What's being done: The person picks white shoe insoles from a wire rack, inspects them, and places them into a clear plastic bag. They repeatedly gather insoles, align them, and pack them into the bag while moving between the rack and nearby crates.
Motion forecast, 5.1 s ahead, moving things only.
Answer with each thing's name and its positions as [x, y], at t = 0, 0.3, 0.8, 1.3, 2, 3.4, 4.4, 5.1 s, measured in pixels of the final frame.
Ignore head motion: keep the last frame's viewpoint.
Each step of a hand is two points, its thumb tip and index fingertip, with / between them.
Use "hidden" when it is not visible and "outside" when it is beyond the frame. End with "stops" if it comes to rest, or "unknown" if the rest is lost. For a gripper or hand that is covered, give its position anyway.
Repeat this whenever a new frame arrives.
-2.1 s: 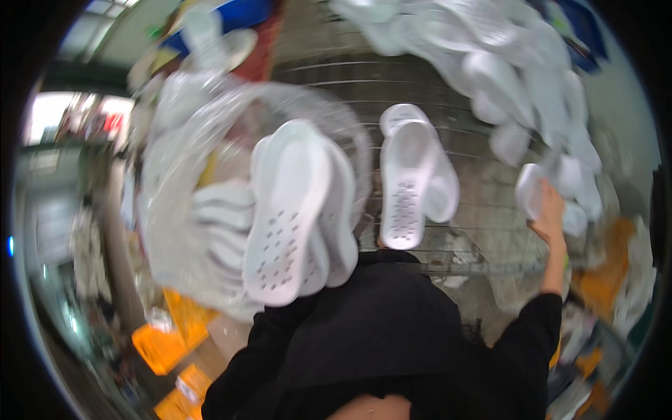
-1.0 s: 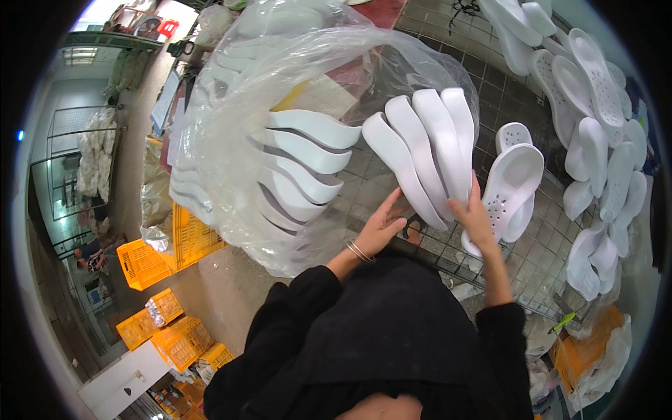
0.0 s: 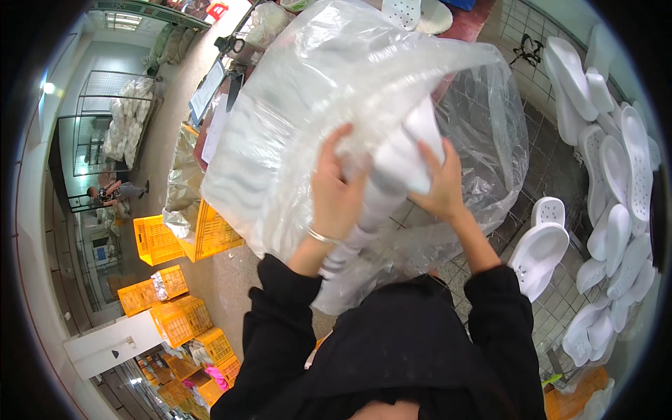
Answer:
large clear plastic bag: [352, 136] [352, 143] [375, 143] [375, 143] [375, 143] [375, 143] [383, 100] [442, 174]
stack of white insoles: [404, 152] [358, 122] [374, 149] stops
stack of white insoles: [540, 250] [540, 250] [525, 263] [501, 245] [479, 264] [499, 263] [405, 71] [462, 127]
left hand: [365, 157]/[350, 130] [384, 181]/[384, 157] [483, 252]/[488, 234] [459, 229]/[463, 232] [461, 253]/[462, 249] [426, 209]/[428, 170] [477, 143]/[491, 128] [488, 233]/[503, 210]
right hand: [411, 187]/[418, 140] [383, 191]/[391, 153] [492, 268]/[523, 257] [520, 273]/[557, 237] [608, 264]/[626, 252] [494, 255]/[539, 229] [408, 93]/[411, 56] [580, 268]/[593, 267]

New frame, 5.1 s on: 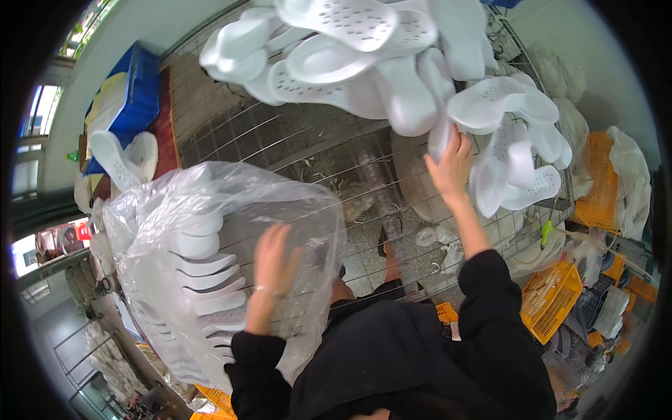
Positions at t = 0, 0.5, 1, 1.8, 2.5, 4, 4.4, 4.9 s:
large clear plastic bag: [215, 268] [215, 268] [215, 268] [215, 268] [215, 268] [215, 268] [215, 268] [178, 320]
stack of white insoles: [439, 100] [390, 201] [376, 232] [405, 229] [403, 220] [337, 245] [341, 238] [216, 348]
left hand: [297, 254]/[288, 228] [402, 214]/[391, 197] [378, 236]/[379, 233] [368, 215]/[400, 223] [386, 258]/[381, 228] [351, 301]/[309, 277] [263, 342]/[231, 336] [188, 399]/[178, 386]
right hand: [425, 155]/[438, 134] [451, 155]/[443, 138] [435, 151]/[428, 131] [489, 222]/[492, 190] [499, 187]/[500, 177] [352, 319]/[368, 275] [355, 298]/[378, 254] [231, 378]/[182, 351]

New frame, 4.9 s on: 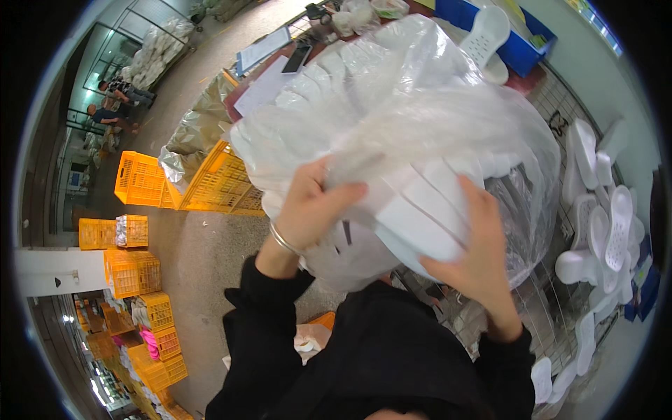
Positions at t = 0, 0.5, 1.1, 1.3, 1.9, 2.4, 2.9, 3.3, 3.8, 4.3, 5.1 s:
large clear plastic bag: [388, 136] [390, 141] [441, 171] stops
stack of white insoles: [422, 210] [355, 226] [360, 229] stops
white perforated insole: hidden hidden [576, 270] [571, 310] [559, 322] [556, 320] [562, 317] [566, 320] [568, 329] [559, 334] [544, 341]
left hand: [356, 188]/[363, 163] [317, 188]/[322, 173] [569, 246]/[569, 232] [583, 259]/[570, 260] [534, 337]/[535, 312] [532, 331]/[536, 306] [535, 330]/[538, 305] [540, 332]/[542, 307] [540, 339]/[548, 314] [535, 339]/[543, 315] [525, 338]/[528, 325]
right hand: [429, 252]/[460, 182] [329, 219]/[322, 195] [567, 271]/[561, 272] [556, 320]/[552, 316] [537, 344]/[539, 343] [536, 341]/[538, 340] [533, 340]/[540, 338] [536, 342]/[543, 339] [538, 348]/[543, 344] [532, 349]/[535, 349] [525, 359]/[530, 353]

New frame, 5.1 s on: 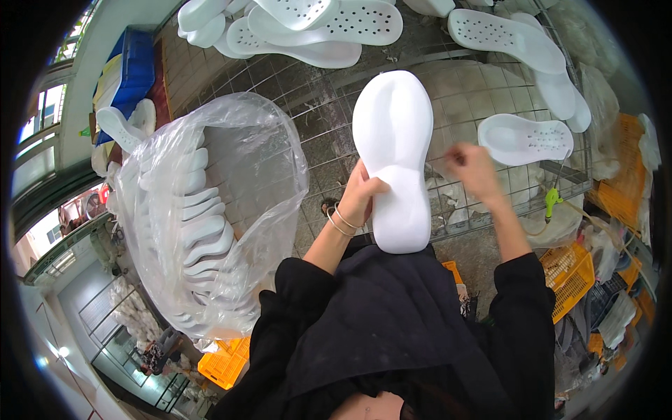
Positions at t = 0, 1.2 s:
white perforated insole: [396, 161] [388, 180]
white perforated insole: [508, 39] [534, 63]
white perforated insole: [525, 140] [371, 184]
left hand: [381, 184]/[384, 155] [343, 169]/[363, 174]
right hand: [452, 168]/[454, 151] [540, 82]/[555, 75]

